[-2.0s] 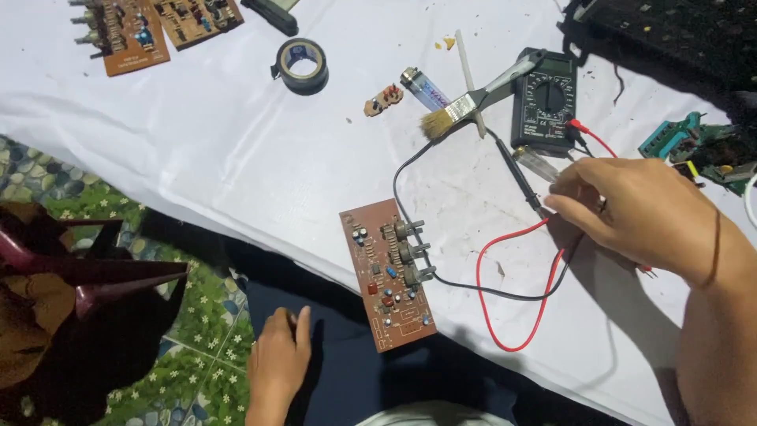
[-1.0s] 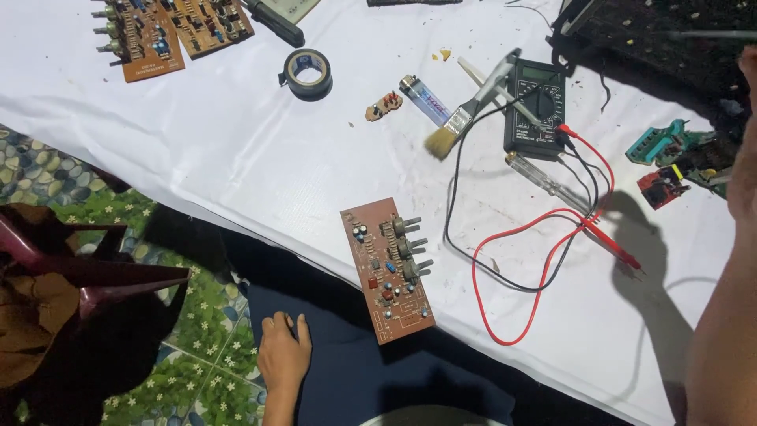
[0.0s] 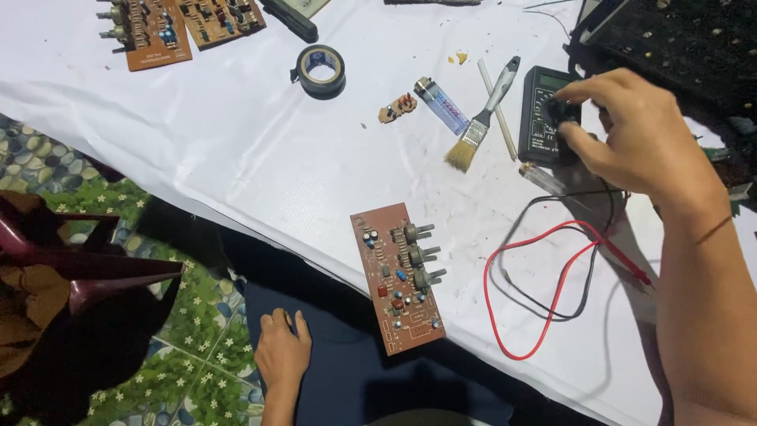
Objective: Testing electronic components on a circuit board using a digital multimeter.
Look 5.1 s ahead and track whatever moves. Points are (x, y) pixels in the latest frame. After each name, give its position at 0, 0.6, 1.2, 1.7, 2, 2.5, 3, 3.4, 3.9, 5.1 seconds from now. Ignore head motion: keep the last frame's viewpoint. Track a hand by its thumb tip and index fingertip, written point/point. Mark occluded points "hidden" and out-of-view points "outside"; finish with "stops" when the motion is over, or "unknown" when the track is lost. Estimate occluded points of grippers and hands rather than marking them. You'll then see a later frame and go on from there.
left hand: (297, 316)/(287, 327) (296, 316)/(287, 328) (295, 314)/(286, 327) (296, 314)/(286, 325) (296, 313)/(285, 324) (295, 315)/(284, 324) (294, 314)/(283, 323) (295, 319)/(285, 329) (298, 356)/(280, 347) (415, 390)/(398, 348)
right hand: (571, 130)/(566, 98) (569, 130)/(565, 99) (560, 132)/(562, 107) (560, 132)/(565, 111) (567, 132)/(572, 107) (568, 127)/(575, 104) (566, 124)/(579, 104) (586, 115)/(596, 89) (552, 259)/(529, 203) (426, 425)/(397, 382)

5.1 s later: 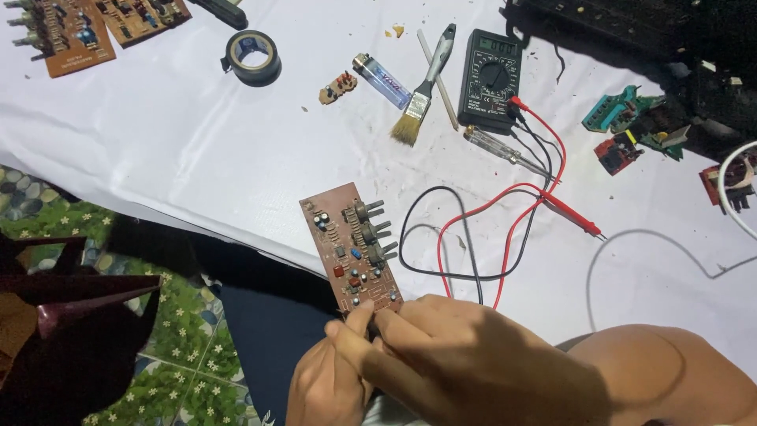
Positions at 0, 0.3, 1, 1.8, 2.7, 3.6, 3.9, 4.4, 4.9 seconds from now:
black test probe: (374, 329) (326, 356) (261, 310) (280, 276) (283, 274) (283, 274) (284, 274) (284, 279) (290, 276)
red test probe: (572, 214) (572, 214) (590, 183) (401, 192) (382, 217) (380, 216) (380, 217) (378, 219) (380, 226)
left hand: (383, 344)/(361, 307) (344, 331)/(334, 331) (238, 279)/(274, 289) (271, 244)/(296, 255) (284, 242)/(301, 252) (288, 240)/(300, 252) (288, 239)/(302, 252) (279, 245)/(298, 259) (291, 245)/(303, 256)
right hand: (379, 362)/(343, 326) (510, 340)/(508, 283) (587, 194)/(595, 176) (394, 206)/(395, 192) (365, 229)/(361, 223) (366, 224)/(361, 217) (365, 227)/(361, 221) (363, 228)/(360, 225) (365, 235)/(361, 231)

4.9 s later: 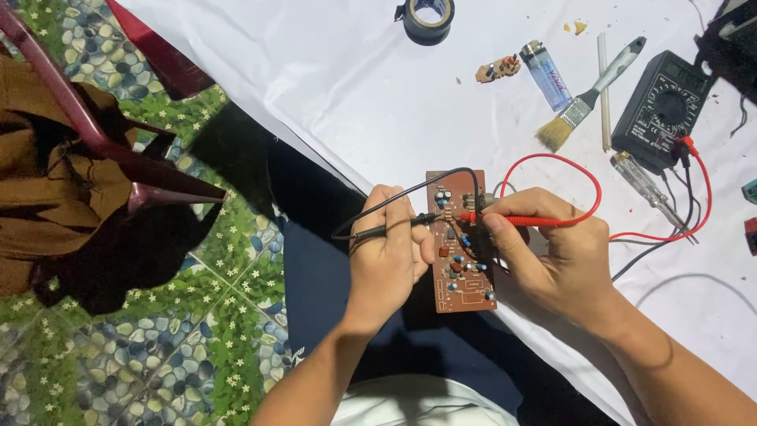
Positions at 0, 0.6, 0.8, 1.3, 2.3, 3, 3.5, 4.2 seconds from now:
left hand: (405, 200)/(411, 215) (418, 198)/(421, 212) (423, 195)/(413, 231) (412, 196)/(405, 236) (414, 195)/(409, 232) (410, 205)/(405, 241) stops

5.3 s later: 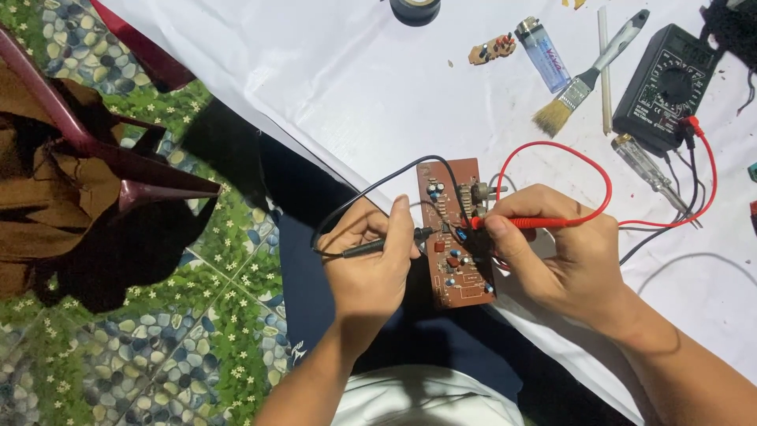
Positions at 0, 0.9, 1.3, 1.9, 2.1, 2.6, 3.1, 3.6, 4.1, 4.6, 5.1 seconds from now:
black test probe: (386, 243) (388, 247) (385, 243) (386, 240) (388, 237) (396, 218) (403, 208) (400, 203) (401, 204) (409, 221) (416, 255)
red test probe: (523, 222) (523, 234) (549, 231) (515, 243) (505, 243) (508, 238) (508, 237) (508, 211) (501, 217) stops
brown circuit board with three knobs: (457, 233) (457, 233) (457, 233) (457, 233) (457, 233) (457, 233) (457, 233) (456, 218) (447, 213) stops
left hand: (407, 206)/(406, 244) (411, 216)/(404, 253) (410, 213)/(399, 247) (410, 212)/(398, 243) (412, 209)/(399, 242) (419, 196)/(394, 231) (426, 194)/(398, 221) (429, 182)/(398, 218) (431, 186)/(401, 218) (436, 192)/(410, 231) (441, 213)/(428, 250)
right hand: (495, 224)/(494, 222) (498, 240)/(494, 238) (523, 234)/(518, 236) (489, 247)/(490, 243) (482, 248)/(484, 241) (484, 241)/(484, 238) (485, 240)/(487, 238) (489, 213)/(488, 213) (478, 218)/(480, 219) stops

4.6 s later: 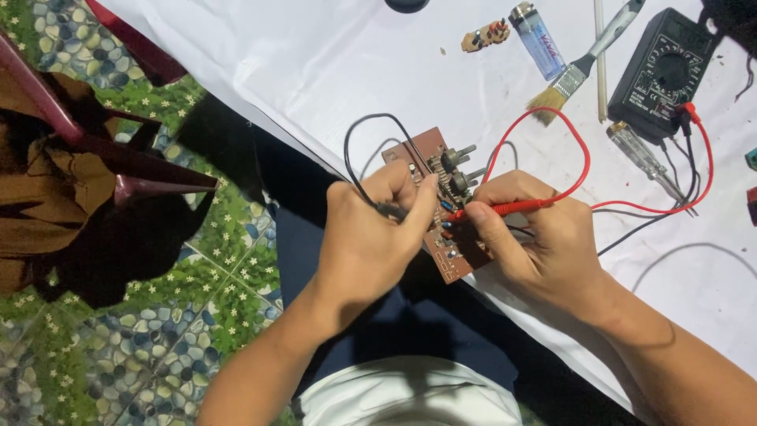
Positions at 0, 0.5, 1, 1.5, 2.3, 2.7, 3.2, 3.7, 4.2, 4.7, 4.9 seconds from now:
black test probe: (403, 214) (410, 249) (423, 265) (422, 279) (389, 278) (397, 273) (401, 268) (405, 274) (405, 258) (405, 265) (401, 277)
red test probe: (500, 209) (497, 211) (496, 208) (496, 211) (519, 239) (525, 251) (515, 250) (527, 259) (519, 247) (517, 251) (520, 255)
left hand: (430, 185)/(404, 225) (436, 206)/(422, 244) (431, 217)/(440, 208) (428, 222)/(427, 259) (407, 239)/(400, 282) (418, 231)/(412, 274) (423, 226)/(420, 271) (427, 232)/(423, 280) (427, 220)/(424, 265) (424, 226)/(422, 269) (419, 241)/(418, 280)
right hand: (476, 210)/(476, 212) (471, 213)/(475, 211) (473, 212)/(475, 209) (470, 213)/(472, 211) (496, 242)/(497, 238) (502, 252)/(505, 249) (495, 243)/(494, 246) (501, 251)/(502, 255) (496, 240)/(497, 244) (493, 246)/(495, 249) (499, 246)/(500, 250)

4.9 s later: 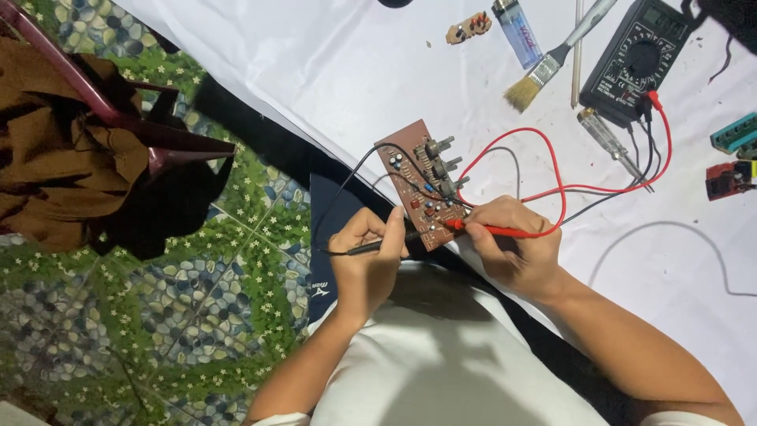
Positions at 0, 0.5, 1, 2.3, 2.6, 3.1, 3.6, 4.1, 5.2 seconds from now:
black test probe: (381, 245) (388, 250) (385, 250) (408, 247) (406, 247) (408, 234) (400, 228) (402, 228) (390, 208)
red test probe: (486, 228) (487, 231) (485, 233) (497, 226) (496, 224) (497, 221) (495, 221) (495, 222) (519, 221)
left hand: (398, 213)/(396, 248) (407, 213)/(404, 251) (403, 215)/(401, 250) (429, 206)/(416, 248) (431, 204)/(416, 245) (426, 192)/(412, 236) (420, 188)/(407, 235) (423, 188)/(408, 235) (414, 173)/(400, 209)
right hand: (468, 220)/(469, 224) (469, 222)/(469, 230) (468, 224)/(467, 230) (480, 219)/(479, 220) (479, 217)/(478, 217) (481, 215)/(479, 214) (476, 213)/(476, 212) (474, 214)/(476, 214) (502, 211)/(507, 207)

